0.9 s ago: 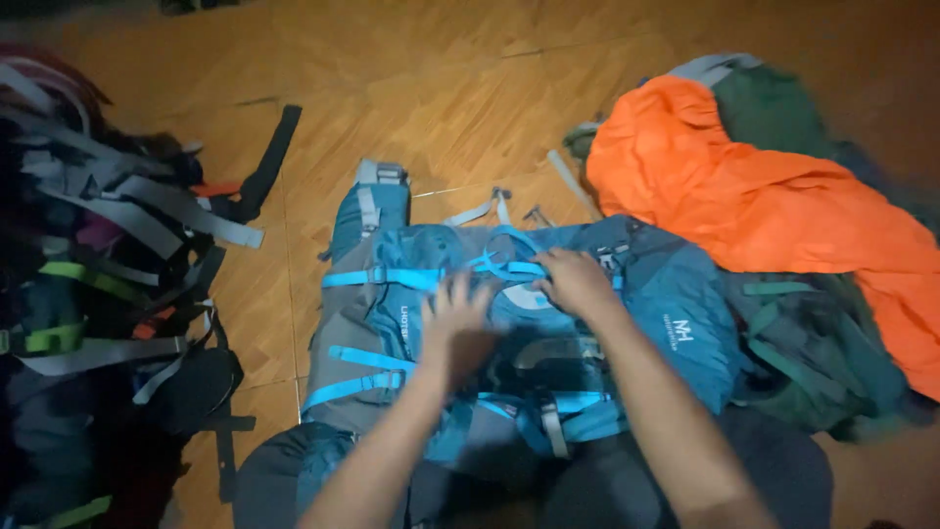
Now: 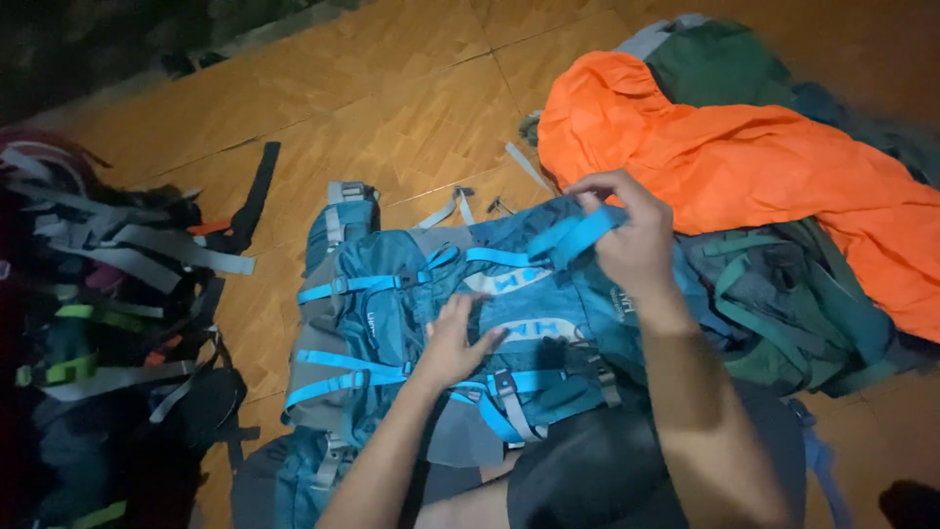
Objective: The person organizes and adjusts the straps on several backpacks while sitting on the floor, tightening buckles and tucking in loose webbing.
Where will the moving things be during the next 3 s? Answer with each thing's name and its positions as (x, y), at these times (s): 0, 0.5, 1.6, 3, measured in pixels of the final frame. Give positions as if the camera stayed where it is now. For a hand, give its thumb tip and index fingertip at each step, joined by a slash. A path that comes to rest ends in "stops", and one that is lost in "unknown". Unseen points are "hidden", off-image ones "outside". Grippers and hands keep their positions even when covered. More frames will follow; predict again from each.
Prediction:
left hand: (499, 330)/(490, 305) (374, 258)/(389, 245) (501, 346)/(503, 335) (329, 344)/(309, 349)
right hand: (575, 194)/(570, 191) (548, 248)/(545, 200) (564, 317)/(569, 283) (604, 285)/(613, 291)

